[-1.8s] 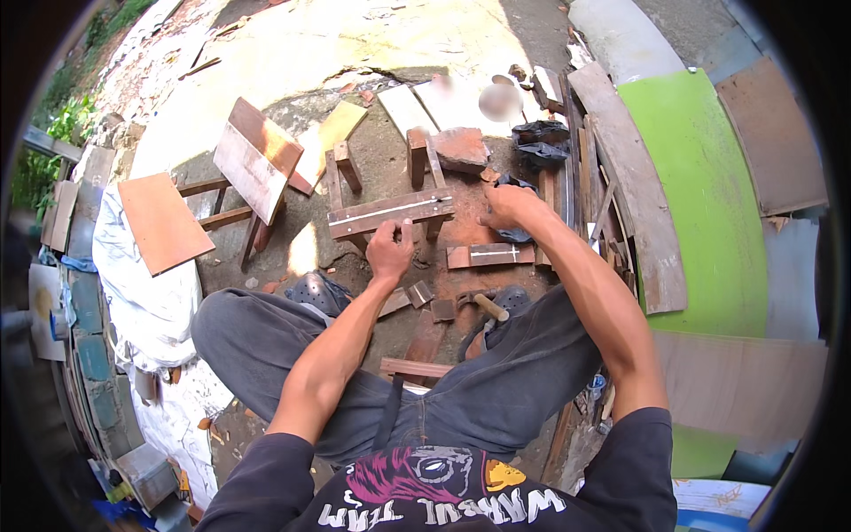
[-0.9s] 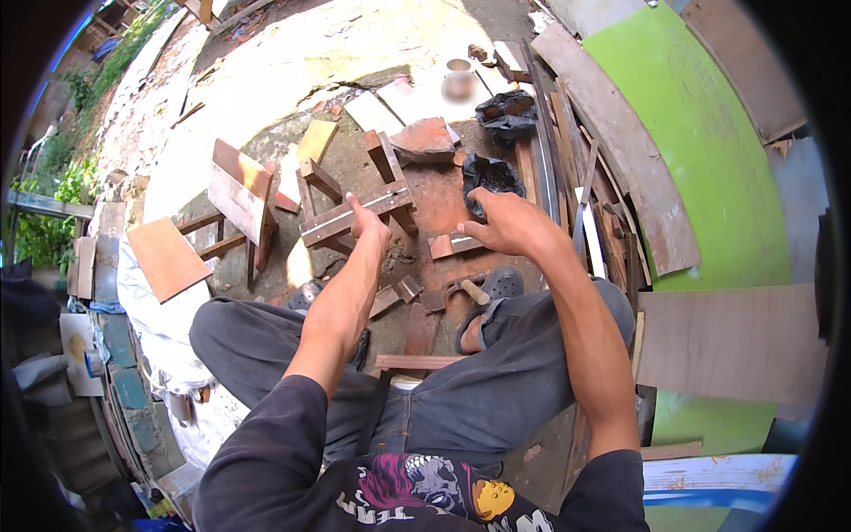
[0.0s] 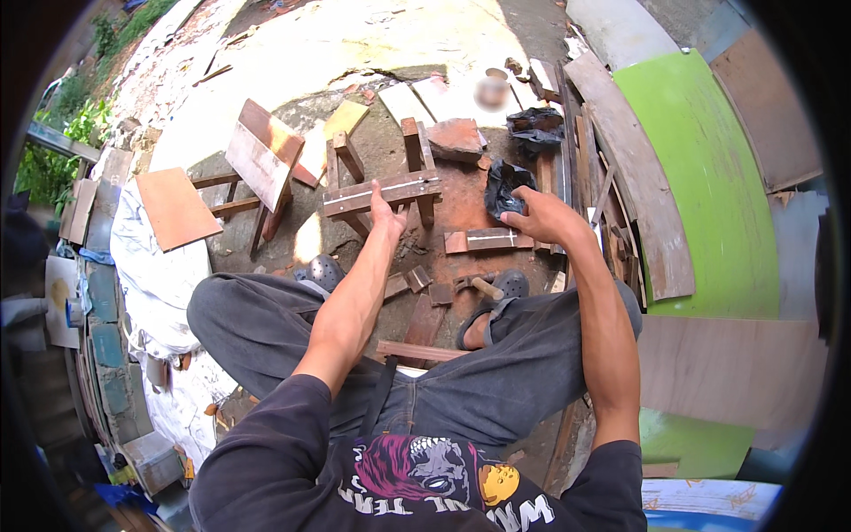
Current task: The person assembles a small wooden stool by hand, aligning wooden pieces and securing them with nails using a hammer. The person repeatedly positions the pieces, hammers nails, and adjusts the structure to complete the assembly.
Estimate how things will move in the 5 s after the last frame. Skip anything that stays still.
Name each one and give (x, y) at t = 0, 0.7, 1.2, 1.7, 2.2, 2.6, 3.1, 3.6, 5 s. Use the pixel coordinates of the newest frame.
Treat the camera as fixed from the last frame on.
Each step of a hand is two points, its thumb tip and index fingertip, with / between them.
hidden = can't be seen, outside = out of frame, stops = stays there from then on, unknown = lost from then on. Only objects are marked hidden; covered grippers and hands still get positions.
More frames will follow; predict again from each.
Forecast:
wooden stool frame: (382, 182) (382, 181) (378, 215) (378, 176) (377, 166) (378, 166) (374, 172) (370, 142) (373, 151)
left hand: (371, 180)/(383, 186) (354, 179)/(371, 189) (349, 191)/(353, 198) (366, 122)/(369, 146) (379, 121)/(350, 125) (359, 115)/(336, 106) (374, 228)/(327, 213) (361, 202)/(317, 183) (365, 207)/(322, 190)
right hand: (506, 218)/(520, 196) (501, 210)/(513, 190) (488, 186)/(500, 165) (459, 175)/(489, 117) (436, 184)/(462, 153) (422, 203)/(449, 184) (421, 211)/(447, 184) (420, 183)/(448, 153) (419, 194)/(446, 169)

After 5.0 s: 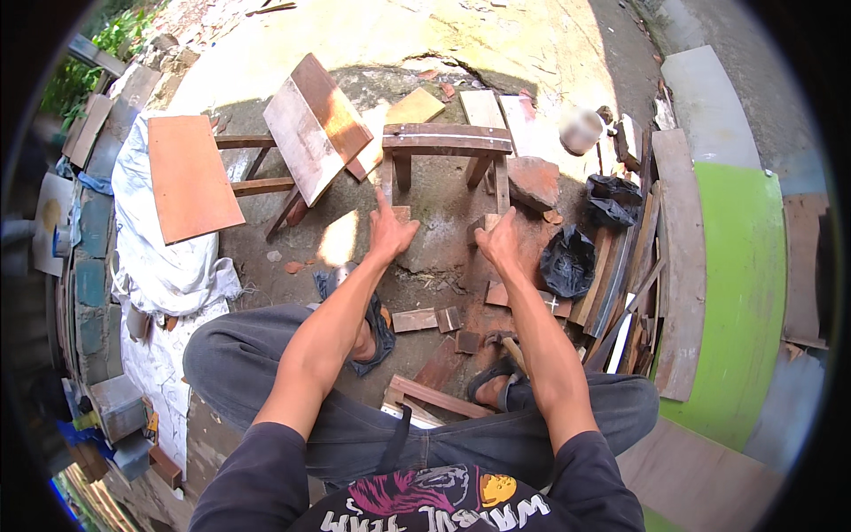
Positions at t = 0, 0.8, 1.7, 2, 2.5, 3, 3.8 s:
dark wooden crosspiece plank: (532, 301) (532, 301) (532, 301) (532, 301) (532, 301) (528, 298) (509, 290)
left hand: (417, 225)/(371, 188) (417, 187)/(375, 186) (407, 194)/(373, 190) (407, 197)/(373, 192) (414, 186)/(371, 182) (380, 262)/(380, 274) (449, 239)/(446, 267)
right hand: (479, 229)/(515, 209) (473, 200)/(517, 186) (480, 218)/(513, 189) (479, 220)/(512, 191) (520, 242)/(540, 227) (527, 303)/(532, 285) (505, 290)/(509, 265)

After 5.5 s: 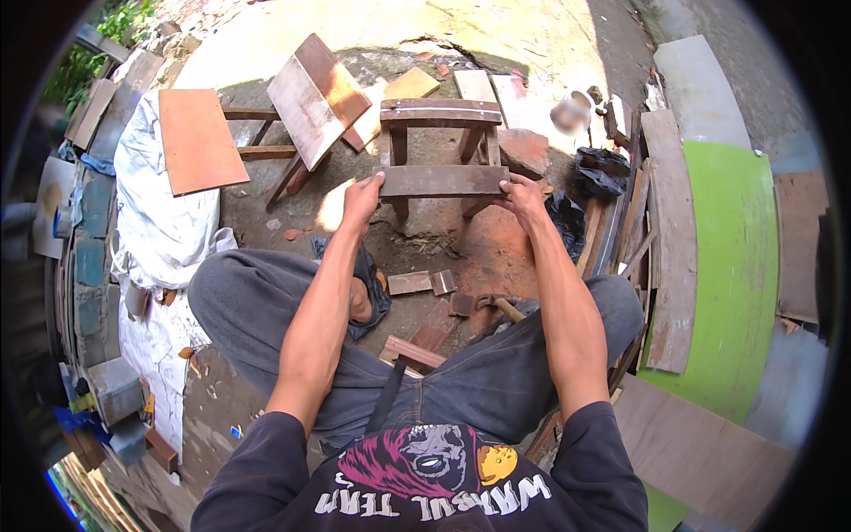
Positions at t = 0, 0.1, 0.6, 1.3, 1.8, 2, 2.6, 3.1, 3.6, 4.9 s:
dark wooden crosspiece plank: (443, 181) (440, 178) (442, 177) (434, 178) (437, 178) (437, 178) (443, 179) (444, 180) (445, 182) (460, 183)
left hand: (381, 173)/(384, 178) (384, 172)/(385, 176) (416, 200)/(370, 165) (411, 194)/(368, 168) (414, 199)/(371, 169) (412, 204)/(369, 171) (396, 212)/(380, 159) (391, 202)/(389, 172) (391, 201)/(391, 172) (475, 200)/(469, 163)
right hand: (501, 181)/(496, 174) (500, 178)/(496, 170) (489, 189)/(510, 163) (481, 204)/(495, 160) (485, 203)/(496, 158) (484, 206)/(496, 160) (492, 207)/(504, 156) (492, 203)/(488, 168) (496, 203)/(492, 172) (500, 217)/(500, 210)

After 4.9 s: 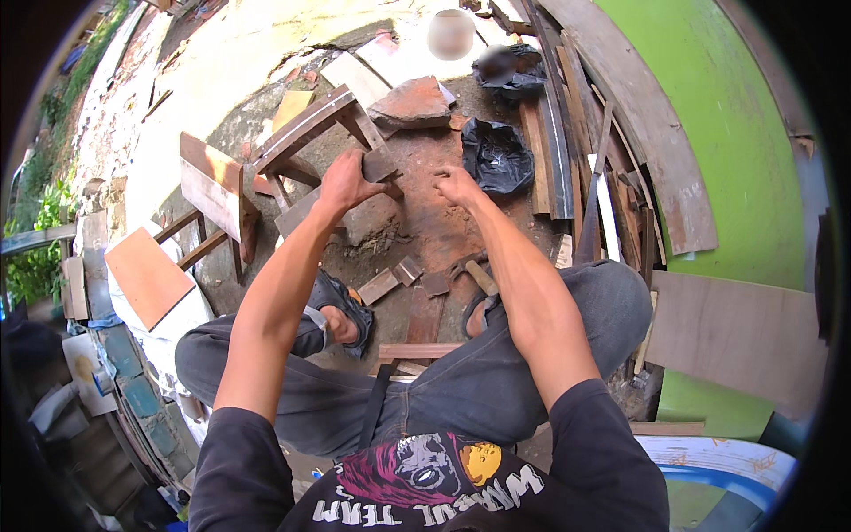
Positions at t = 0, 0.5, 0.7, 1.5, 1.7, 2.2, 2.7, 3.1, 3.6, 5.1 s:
left hand: (386, 186)/(362, 155) (380, 190)/(359, 163) (381, 188)/(361, 163) (357, 211)/(335, 160) (315, 232)/(302, 193) (318, 228)/(302, 204) (319, 228)/(305, 204) (319, 228)/(306, 204) (319, 229)/(308, 206) (316, 233)/(299, 203)
right hand: (432, 182)/(432, 174) (376, 169)/(384, 167) (376, 168)/(386, 168) (388, 161)/(397, 128) (389, 168)/(377, 141) (406, 176)/(389, 150) (405, 176)/(391, 150) (408, 174)/(390, 149) (367, 110)/(366, 111) (407, 173)/(393, 143)

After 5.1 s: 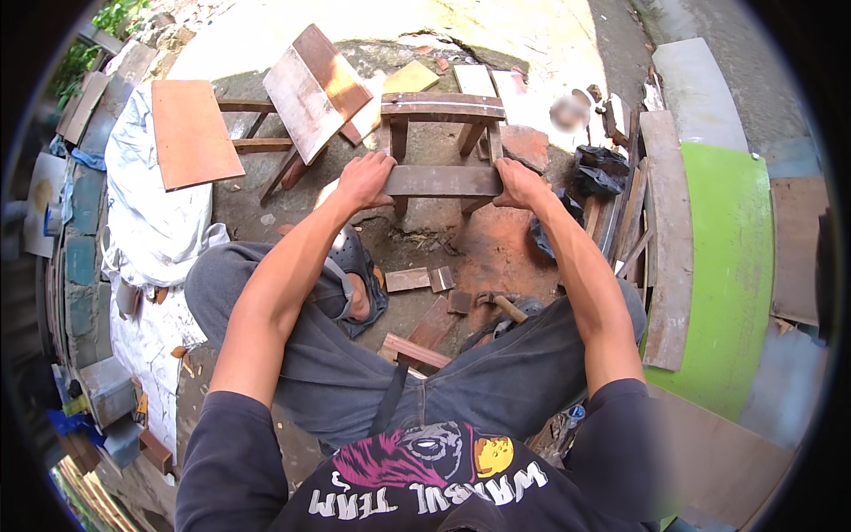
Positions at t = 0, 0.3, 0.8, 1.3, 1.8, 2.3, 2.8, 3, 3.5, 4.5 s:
dark wooden crosspiece plank: (443, 181) (442, 183) (439, 182) (447, 181) (443, 181) (457, 181) (427, 188) stops
left hand: (389, 202)/(391, 166) (389, 201)/(390, 170) (391, 193)/(388, 163) (388, 170)/(387, 184) (389, 177)/(382, 191) (431, 190)/(414, 151) (493, 205)/(485, 162) (490, 208)/(485, 167) (482, 207)/(486, 168) (480, 205)/(485, 167)
right hand: (495, 200)/(499, 170) (494, 202)/(497, 173) (491, 205)/(494, 166) (519, 173)/(517, 183) (501, 182)/(493, 182) (523, 225)/(518, 224) (549, 237)/(548, 234) (553, 222)/(554, 219) (554, 210)/(550, 218) (548, 221)/(547, 221)

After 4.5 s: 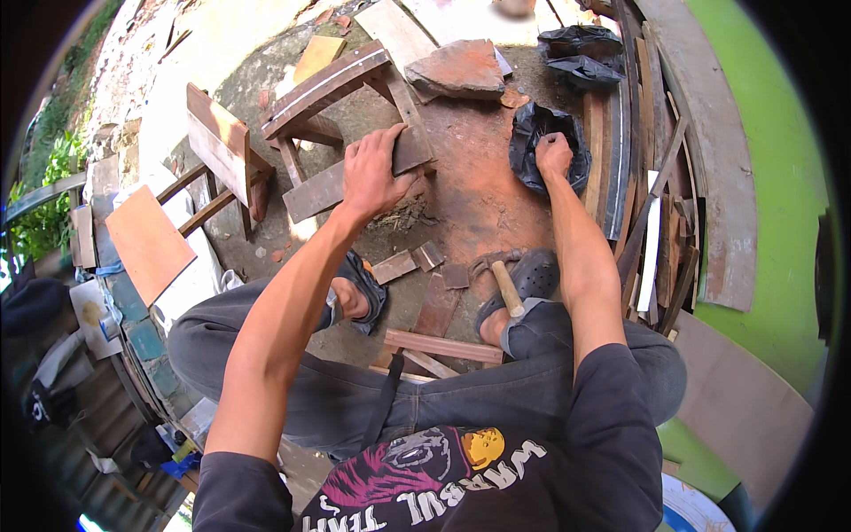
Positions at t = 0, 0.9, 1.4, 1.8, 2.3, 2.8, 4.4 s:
wooden-handled claw hammer: (504, 282) (504, 282) (504, 282) (492, 269) (492, 272) (494, 272) (486, 292)
small metal nail: hidden (439, 162) (397, 145) (401, 134) (408, 137) (412, 135) (426, 129)
left hand: (418, 172)/(402, 126) (430, 172)/(435, 157) (391, 151)/(392, 144) (402, 139)/(398, 130) (408, 141)/(404, 131) (412, 139)/(410, 130) (415, 145)/(415, 136)
right hand: (546, 140)/(547, 138) (441, 163)/(448, 151) (488, 233)/(503, 215) (503, 262)/(508, 249) (505, 266)/(509, 255) (509, 268)/(513, 259) (426, 110)/(445, 108)

